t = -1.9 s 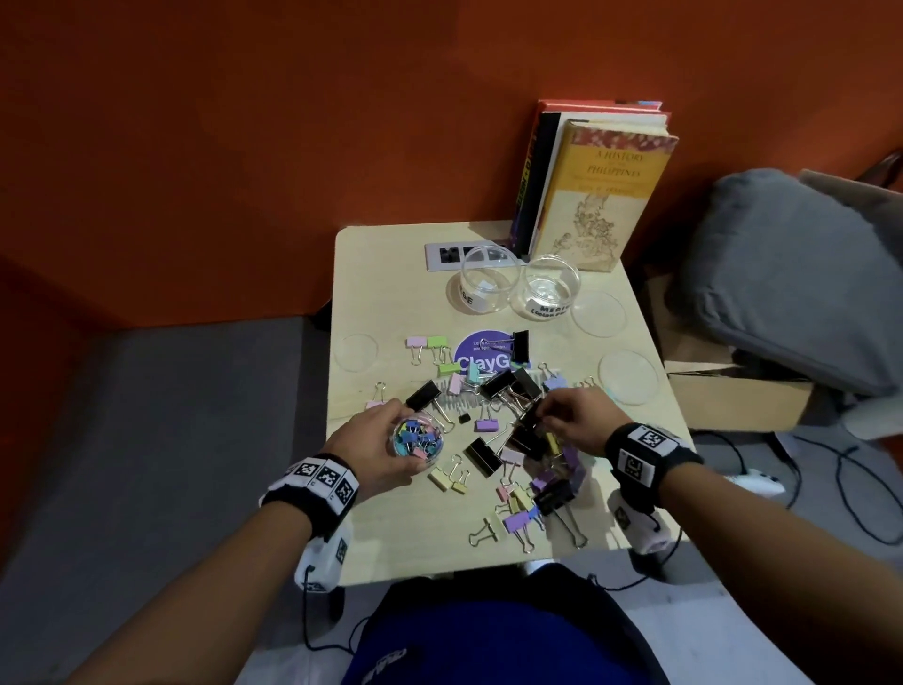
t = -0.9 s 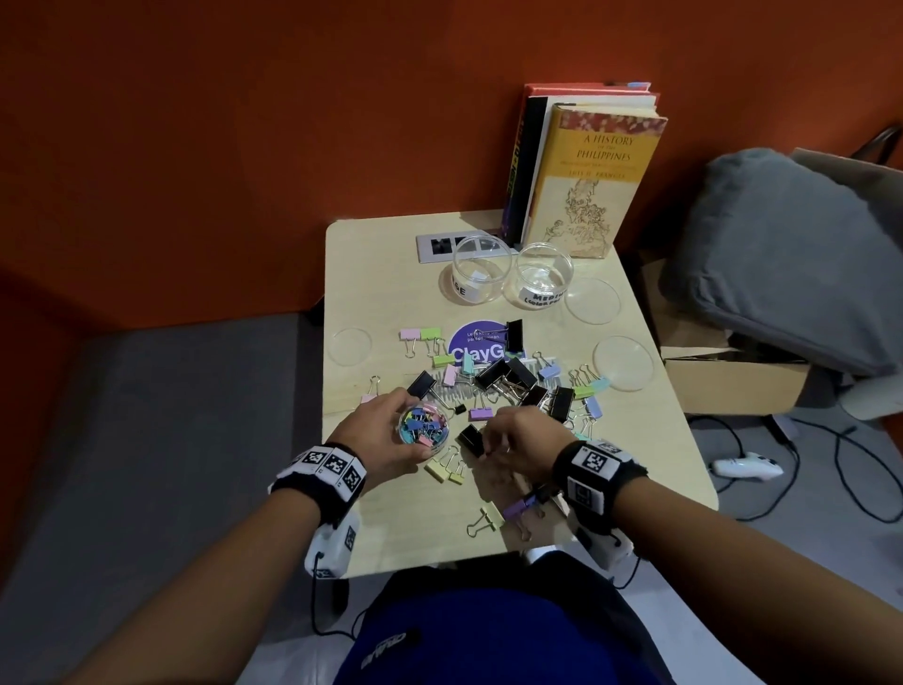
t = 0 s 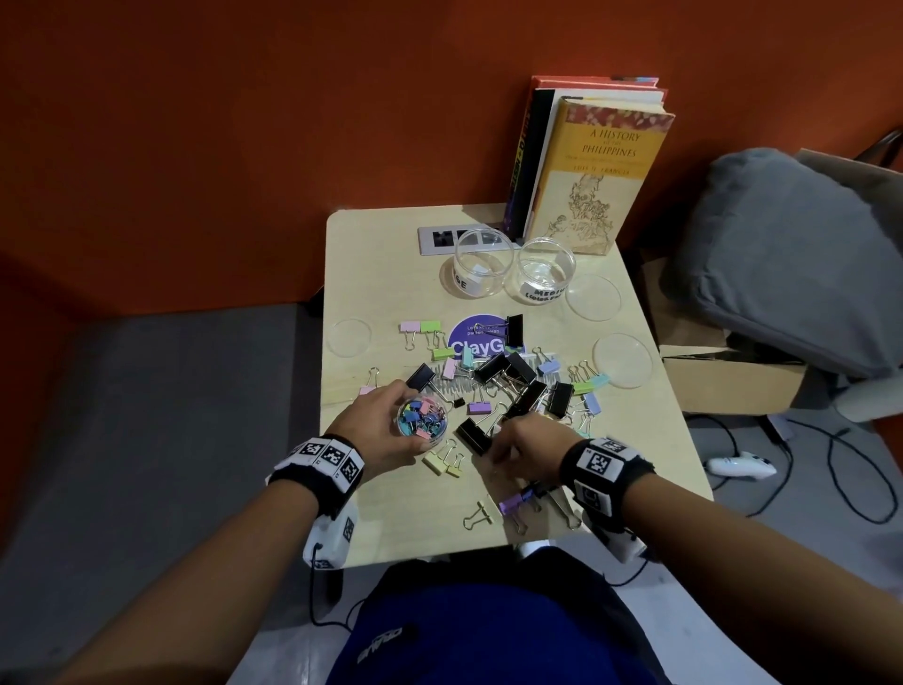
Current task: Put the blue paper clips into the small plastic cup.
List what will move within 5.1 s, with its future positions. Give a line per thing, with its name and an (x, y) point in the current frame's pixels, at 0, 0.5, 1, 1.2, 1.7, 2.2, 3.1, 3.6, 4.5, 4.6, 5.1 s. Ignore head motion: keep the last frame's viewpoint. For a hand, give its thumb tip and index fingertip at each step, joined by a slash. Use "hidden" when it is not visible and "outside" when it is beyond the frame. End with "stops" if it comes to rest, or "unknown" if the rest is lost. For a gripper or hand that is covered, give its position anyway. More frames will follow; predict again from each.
small yellow binder clip: (454, 469) (454, 469) (454, 469) (453, 468) (451, 467) (449, 465) (454, 460) (450, 415) hidden hidden hidden
right hand: (502, 462)/(491, 460) (504, 472)/(500, 464) (504, 464)/(499, 451) (479, 439)/(479, 428) (464, 418)/(462, 418) (457, 465)/(445, 459) (468, 470)/(462, 454) (465, 456)/(458, 435) (551, 458)/(565, 453) (546, 463)/(555, 454) (554, 477)/(559, 469)

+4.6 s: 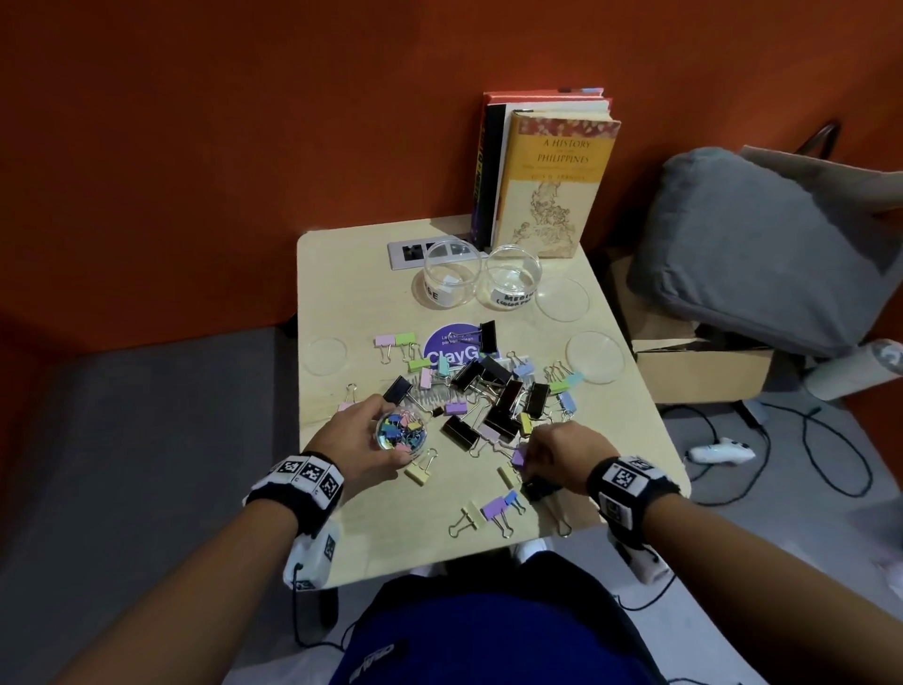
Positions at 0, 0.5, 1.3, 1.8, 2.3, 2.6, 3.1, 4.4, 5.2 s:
small blue binder clip: (511, 499) (511, 499) (470, 432) hidden hidden hidden hidden hidden hidden
right hand: (526, 465)/(534, 455) (533, 478)/(538, 469) (476, 436)/(477, 432) (465, 409)/(463, 397) (521, 412)/(505, 374) (553, 436)/(557, 425) (513, 417)/(503, 407) (474, 398)/(460, 391) (513, 411)/(518, 401)

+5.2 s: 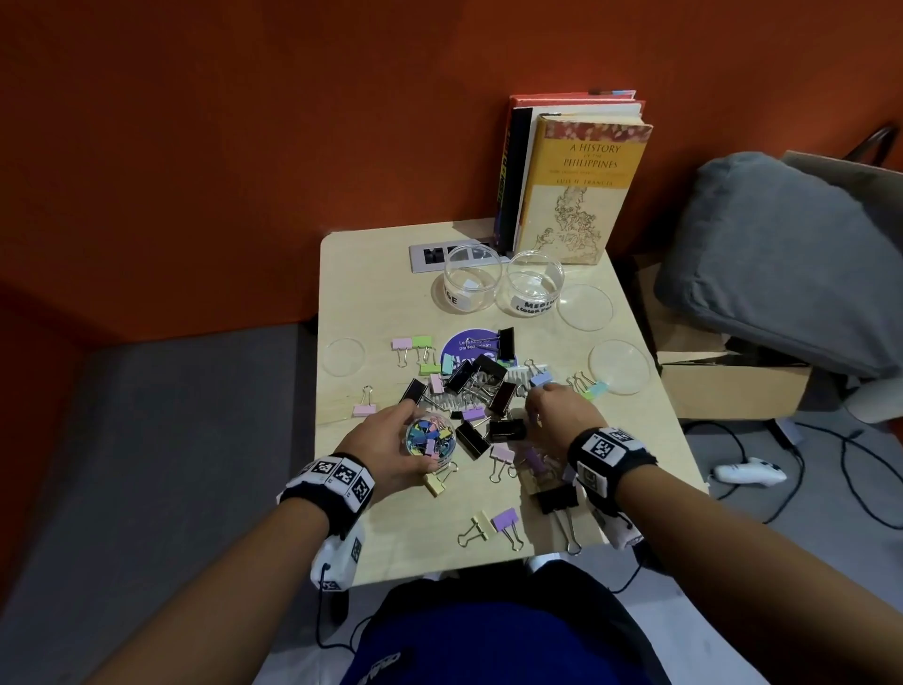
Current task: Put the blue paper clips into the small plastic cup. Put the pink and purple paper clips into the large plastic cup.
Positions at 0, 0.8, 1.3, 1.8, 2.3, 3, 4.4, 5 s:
small clear cup of colorful clips: (430, 439) (429, 440) (436, 436) (435, 435) (428, 440) (406, 441) (406, 308) (407, 289)
left hand: (440, 468)/(421, 430) (441, 467)/(425, 426) (447, 465)/(431, 425) (446, 464)/(427, 426) (438, 466)/(421, 420) (416, 464)/(398, 424) (416, 317)/(392, 296) (417, 304)/(387, 271)
right hand: (529, 422)/(535, 412) (505, 417)/(502, 416) (553, 490)/(582, 466) (563, 497)/(593, 474) (528, 424)/(526, 392) (478, 404)/(474, 372) (506, 362)/(507, 347) (540, 359)/(539, 344)

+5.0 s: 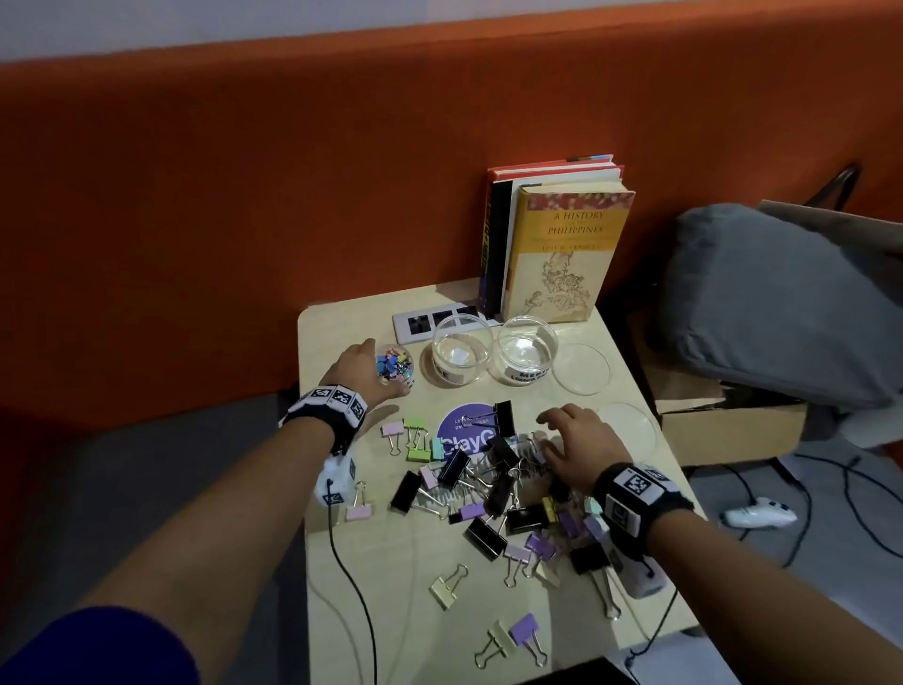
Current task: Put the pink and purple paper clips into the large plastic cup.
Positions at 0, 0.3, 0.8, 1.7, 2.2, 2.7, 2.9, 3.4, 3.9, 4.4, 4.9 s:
clear plastic cup labeled medium: (523, 350) (525, 351) (535, 375) (396, 597) (379, 589) (380, 584) stops
pale yellow binder clip: (498, 643) (498, 643) (498, 643) (498, 643) (493, 640) (441, 583) (388, 585) (389, 591) (389, 589) (394, 586) hidden
purple binder clip: (525, 630) (525, 630) (525, 630) (525, 630) (525, 630) (525, 630) (525, 630) (525, 630) (526, 628) (397, 574) (370, 582)
left hand: (406, 386)/(371, 349) (383, 402)/(369, 370) (507, 430)/(479, 365) (430, 668)/(374, 546) (399, 656)/(357, 553) (395, 651)/(357, 551) stops
right hand: (543, 440)/(540, 421) (540, 385)/(534, 356) (560, 393)/(557, 388) (469, 602)/(442, 549) (499, 639)/(487, 615) (451, 584)/(445, 569) (402, 585)/(393, 564) (501, 617)/(497, 599) (522, 635)/(516, 624) (398, 584)/(398, 569) (452, 587)/(442, 575)

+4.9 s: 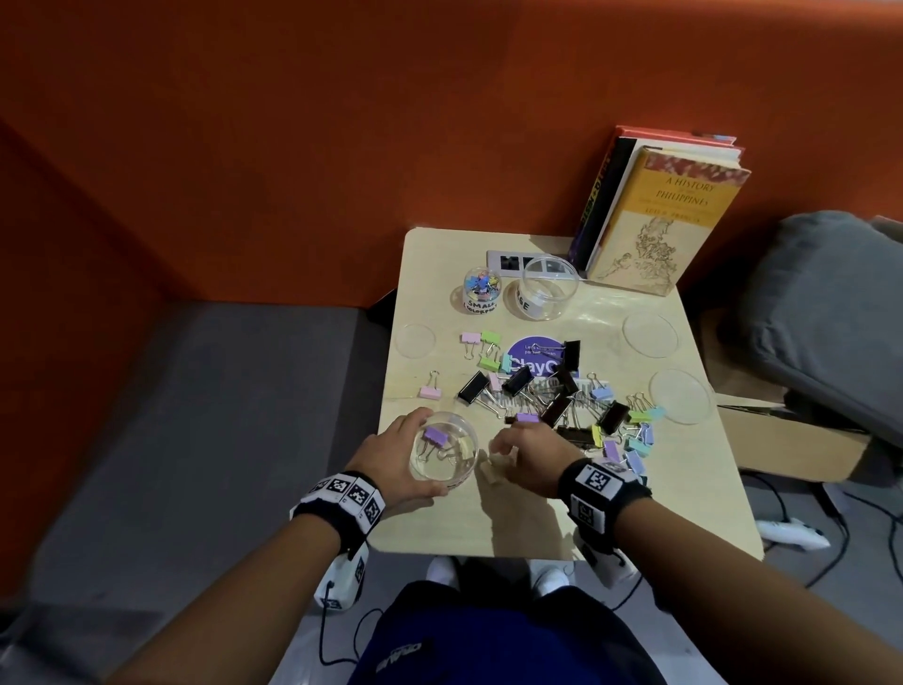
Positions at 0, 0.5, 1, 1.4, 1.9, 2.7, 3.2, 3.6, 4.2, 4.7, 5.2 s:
clear plastic cup labeled medium: (443, 451) (444, 449) (443, 450) (444, 450) (444, 450) (444, 448) (444, 448) (444, 449) (456, 446) (477, 446) (477, 446)
purple binder clip: (436, 438) (437, 438) (436, 438) (435, 437) (433, 440) (434, 438) (434, 438) (433, 438) (445, 435) (469, 434) (469, 432)
pale yellow binder clip: (491, 469) (497, 466) (502, 463) (459, 426) (438, 462) (437, 461) (438, 461) (437, 461) (446, 459) (469, 458) (469, 457)
purple binder clip: (528, 418) (528, 418) (528, 418) (526, 417) (524, 417) (515, 422) (516, 423) (506, 407) (460, 463) (481, 463) (483, 463)
left hand: (448, 491)/(430, 411) (449, 491)/(430, 411) (449, 491)/(431, 411) (451, 493)/(432, 411) (449, 491)/(430, 411) (449, 488)/(430, 409) (449, 489)/(430, 409) (450, 490)/(431, 410) (461, 488)/(444, 408) (482, 486)/(469, 407) (482, 486)/(470, 406)
right hand: (503, 462)/(495, 454) (505, 476)/(504, 477) (501, 469)/(504, 458) (463, 430)/(467, 418) (533, 417)/(533, 419) (526, 424)/(515, 421) (520, 420)/(534, 424) (509, 421)/(504, 403) (529, 417)/(521, 412) (569, 476)/(579, 465) (573, 460)/(576, 460)

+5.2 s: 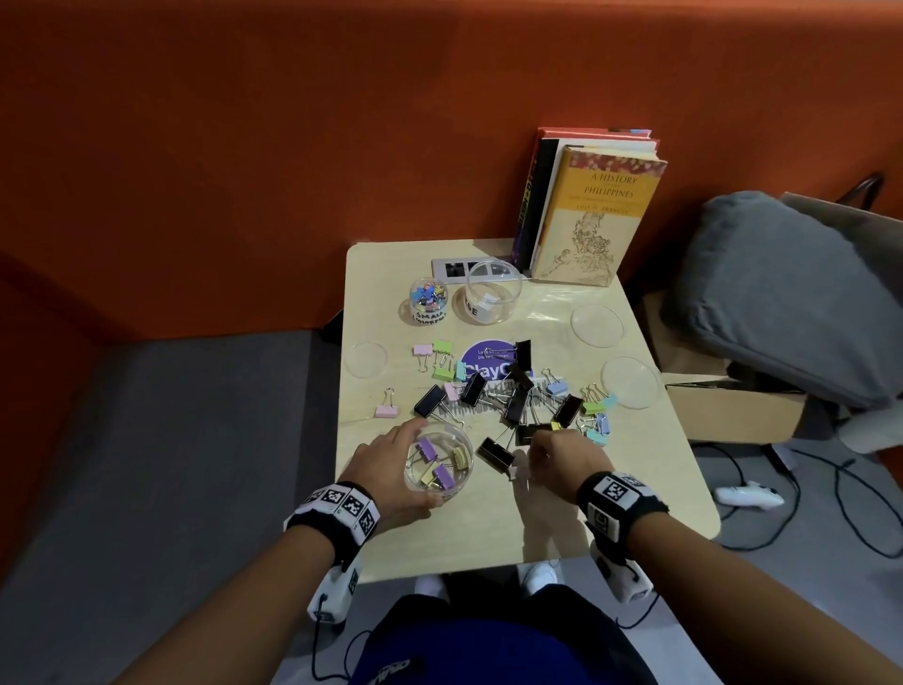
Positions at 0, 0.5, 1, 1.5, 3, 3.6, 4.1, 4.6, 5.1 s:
purple binder clip: (444, 477) (444, 478) (443, 477) (445, 478) (463, 478) (463, 480) (464, 479) (465, 479) hidden
pink binder clip: (522, 466) (522, 471) (509, 410) hidden hidden hidden (430, 458) stops
yellow binder clip: (551, 487) (551, 487) (551, 487) hidden (537, 488) (478, 458) (457, 461) (456, 461) hidden
purple binder clip: hidden hidden hidden hidden (526, 453) (529, 457) (530, 461) (541, 459) (461, 465)
right hand: (534, 461)/(537, 460) (518, 472)/(521, 467) (509, 408)/(505, 408) (478, 430)/(473, 422) (542, 490)/(551, 486) (483, 453)/(480, 442) (532, 468)/(533, 452) (546, 470)/(544, 468) (478, 467)/(477, 459)

